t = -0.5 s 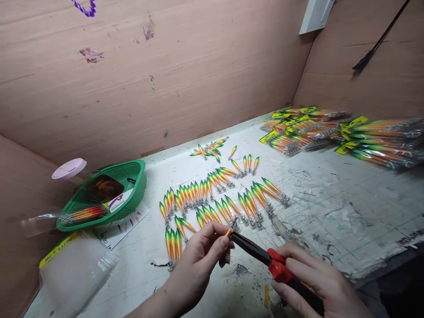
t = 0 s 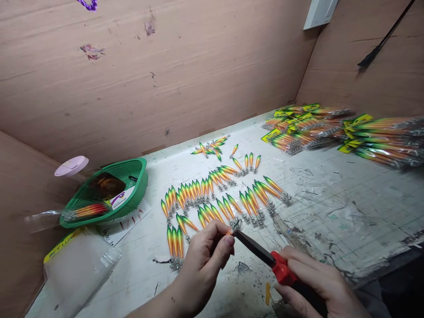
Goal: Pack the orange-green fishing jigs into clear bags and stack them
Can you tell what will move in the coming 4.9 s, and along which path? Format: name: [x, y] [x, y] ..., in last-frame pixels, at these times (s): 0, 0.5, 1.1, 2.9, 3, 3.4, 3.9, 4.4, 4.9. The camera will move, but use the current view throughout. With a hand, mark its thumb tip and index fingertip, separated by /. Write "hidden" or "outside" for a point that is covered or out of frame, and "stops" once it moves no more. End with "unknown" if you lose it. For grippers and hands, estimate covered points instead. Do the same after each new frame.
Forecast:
red-handled pliers: [280, 268] [274, 264] [272, 262] hidden hidden hidden hidden [286, 260] [286, 268]
orange-green fishing jig: [229, 233] [221, 239] [222, 233] [278, 185] stops
orange-green fishing jig: [235, 150] [235, 150] [235, 150] [235, 150] [234, 149] [233, 142] [243, 198] [241, 230] [236, 235]
left hand: [232, 234]/[232, 247] [228, 238]/[231, 243] [223, 239]/[228, 246] [272, 165]/[273, 162] [255, 148]/[252, 145] [240, 136]/[237, 137] [242, 199]/[233, 192] [245, 233]/[249, 231] [231, 230]/[243, 239]
right hand: [278, 282]/[289, 299] [274, 277]/[278, 286] [275, 272]/[264, 253] unknown

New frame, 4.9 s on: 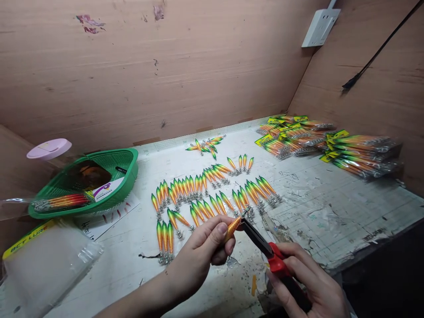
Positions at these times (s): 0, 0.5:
left hand: [229, 223]/[239, 232] [235, 231]/[236, 227]

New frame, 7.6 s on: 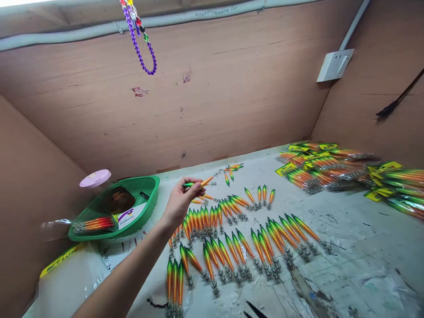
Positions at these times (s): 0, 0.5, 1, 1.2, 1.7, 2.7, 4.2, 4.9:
orange-green fishing jig: [204, 183] [232, 284] [221, 298] [215, 301] [214, 272] [217, 289] [221, 293] outside
orange-green fishing jig: [193, 185] [211, 292] [233, 310] [238, 310] [239, 306] [228, 305] [233, 316] [230, 310]
left hand: [205, 181]/[200, 184] [226, 301]/[208, 302] outside outside [200, 266]/[207, 264] [223, 312]/[232, 303] [230, 315]/[232, 316] [224, 311]/outside

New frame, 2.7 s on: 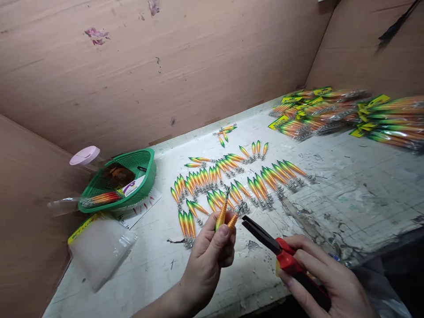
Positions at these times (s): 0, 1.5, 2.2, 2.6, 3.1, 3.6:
red-handled pliers: [285, 256] [290, 259] [285, 251] [289, 253] [290, 253] [291, 250]
orange-green fishing jig: [222, 215] [225, 218] [223, 247] [238, 256] [229, 252] [228, 251]
left hand: [228, 225]/[235, 222] [234, 227]/[236, 230] [229, 225]/[243, 240] [232, 233]/[244, 225] [229, 228]/[244, 228] [228, 227]/[242, 233]
right hand: [282, 269]/[283, 269] [291, 277]/[296, 288] [285, 267]/[285, 273] [287, 268]/[289, 275] [290, 269]/[291, 275] [289, 264]/[288, 264]

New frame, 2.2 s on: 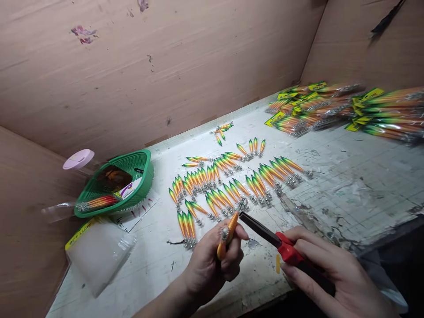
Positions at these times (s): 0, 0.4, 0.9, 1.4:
orange-green fishing jig: [222, 247] [238, 256] [228, 253] [227, 251]
left hand: [227, 226]/[242, 239] [231, 233]/[243, 224] [227, 228]/[243, 228] [226, 227]/[241, 233]
right hand: [285, 265]/[285, 271] [287, 266]/[289, 272] [290, 267]/[291, 273] [289, 262]/[288, 262]

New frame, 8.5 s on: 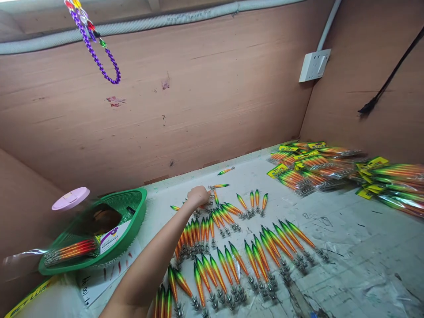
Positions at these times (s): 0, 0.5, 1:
orange-green fishing jig: [207, 193] [205, 188] [242, 285]
orange-green fishing jig: [216, 198] [216, 185] [284, 286]
left hand: [211, 194]/[207, 193] [209, 183]/[209, 186] [242, 285]/[248, 290]

